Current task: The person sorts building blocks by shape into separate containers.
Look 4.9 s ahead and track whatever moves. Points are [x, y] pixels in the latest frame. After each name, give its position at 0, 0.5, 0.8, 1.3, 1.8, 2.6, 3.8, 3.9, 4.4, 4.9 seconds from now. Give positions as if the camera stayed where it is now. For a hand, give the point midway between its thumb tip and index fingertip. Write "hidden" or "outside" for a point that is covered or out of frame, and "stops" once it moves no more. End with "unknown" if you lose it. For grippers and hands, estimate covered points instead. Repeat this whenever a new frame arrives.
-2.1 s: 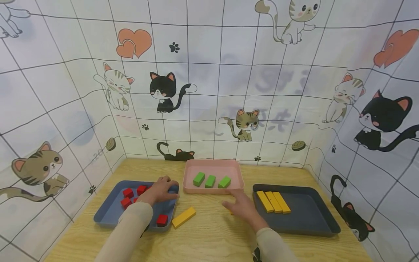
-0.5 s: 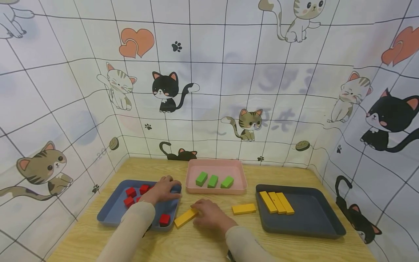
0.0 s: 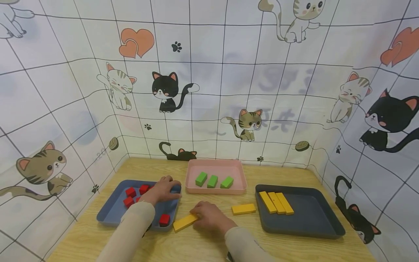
long yellow block: [185, 222] [187, 224] [191, 222] [198, 218] [204, 215] [220, 202] [254, 189] [259, 189] [282, 192] [297, 197]
right hand: [194, 220] [196, 223] [199, 223] [205, 219] [210, 216] [225, 205] [260, 192] [264, 192] [288, 197] [305, 202]

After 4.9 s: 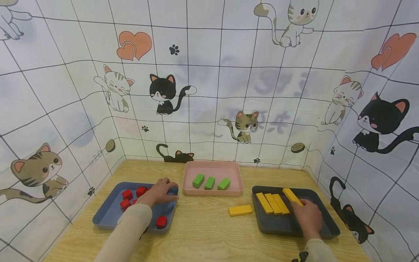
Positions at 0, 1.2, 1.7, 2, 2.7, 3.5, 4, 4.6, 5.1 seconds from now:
left hand: [180, 194] [180, 194] [180, 193] [180, 193] [187, 189] [218, 193] [235, 204] [238, 210] [237, 212]
right hand: [300, 202] [294, 200] [280, 197] [272, 196] [279, 197] [315, 209] [327, 218] [330, 222] [330, 223]

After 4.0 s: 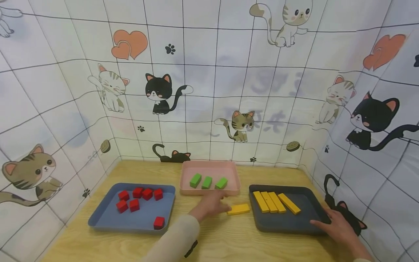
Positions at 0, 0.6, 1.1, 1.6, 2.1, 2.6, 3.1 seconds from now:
long yellow block: [238, 209] [239, 208] [239, 208] [234, 207] [242, 197] [258, 201] hidden
left hand: [233, 203] [236, 209] [234, 211] [231, 209] [239, 201] [254, 204] unknown

